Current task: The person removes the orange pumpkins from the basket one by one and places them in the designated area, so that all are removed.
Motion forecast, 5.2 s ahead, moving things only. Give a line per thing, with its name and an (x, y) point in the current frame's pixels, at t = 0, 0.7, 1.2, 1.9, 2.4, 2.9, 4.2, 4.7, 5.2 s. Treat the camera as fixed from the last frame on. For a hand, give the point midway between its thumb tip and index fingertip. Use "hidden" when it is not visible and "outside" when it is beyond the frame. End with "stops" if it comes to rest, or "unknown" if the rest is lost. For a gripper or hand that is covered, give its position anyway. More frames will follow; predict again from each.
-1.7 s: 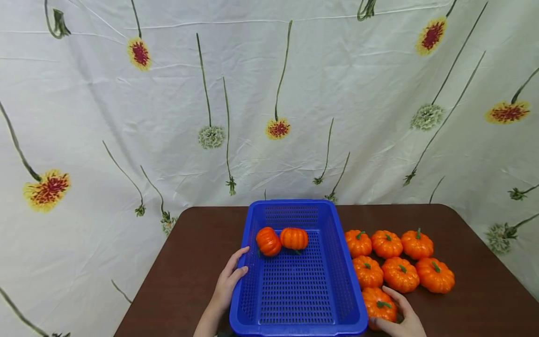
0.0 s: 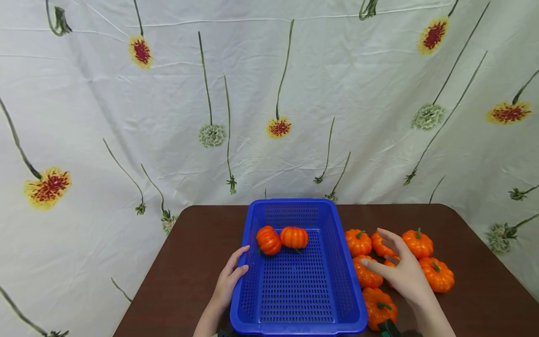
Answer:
right hand: (360, 242) (326, 214) (304, 209) (287, 213) (284, 220) (284, 229) (287, 233) stops

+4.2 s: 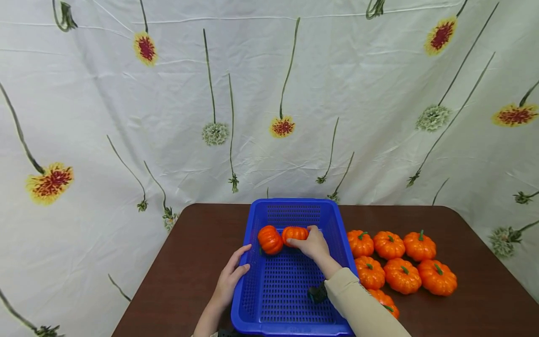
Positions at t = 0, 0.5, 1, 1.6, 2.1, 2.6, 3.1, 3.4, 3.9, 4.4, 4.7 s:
small orange pumpkin: (296, 237) (295, 237) (296, 237) (298, 228) (306, 221) (336, 227) (372, 242) (391, 251) (414, 272) (421, 287) (421, 293)
right hand: (289, 232) (288, 237) (289, 235) (291, 223) (300, 216) (329, 221) (366, 234) (386, 245) (403, 258) (414, 275) (413, 282)

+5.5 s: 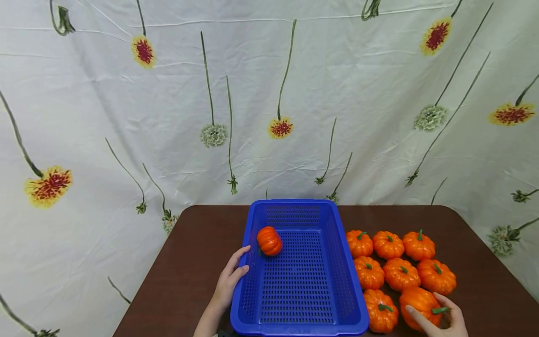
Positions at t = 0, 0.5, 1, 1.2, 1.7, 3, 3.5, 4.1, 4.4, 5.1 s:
right hand: (408, 293) (408, 300) (405, 299) (403, 299) (409, 295) (399, 236) (363, 212) (324, 200) (305, 200) (282, 205)

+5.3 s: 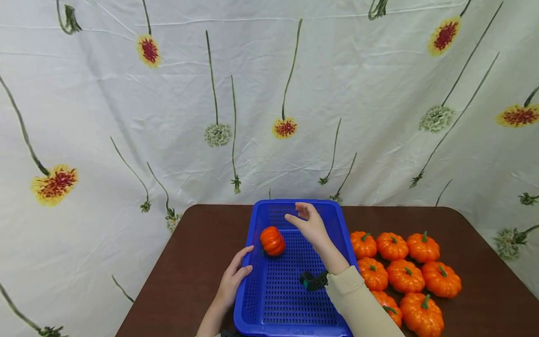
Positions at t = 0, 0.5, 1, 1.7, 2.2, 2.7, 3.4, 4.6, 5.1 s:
small orange pumpkin: (272, 241) (272, 241) (272, 241) (272, 241) (273, 245) (274, 248) (278, 246) (297, 232) (325, 230)
right hand: (281, 210) (276, 221) (268, 231) (265, 236) (264, 241) (264, 243) (269, 242) (286, 230) (316, 227)

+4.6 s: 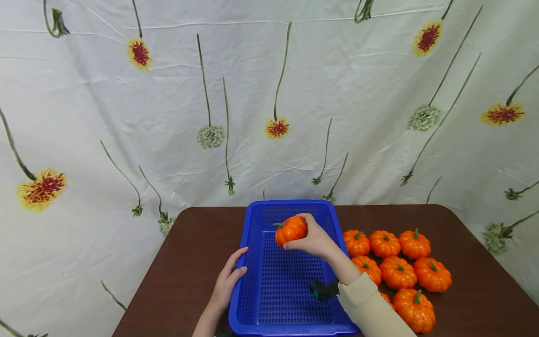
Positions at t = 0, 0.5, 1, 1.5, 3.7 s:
small orange pumpkin: (291, 232) (318, 229) (361, 236) (404, 254) (455, 313)
right hand: (280, 230) (309, 227) (354, 234) (397, 250) (451, 318)

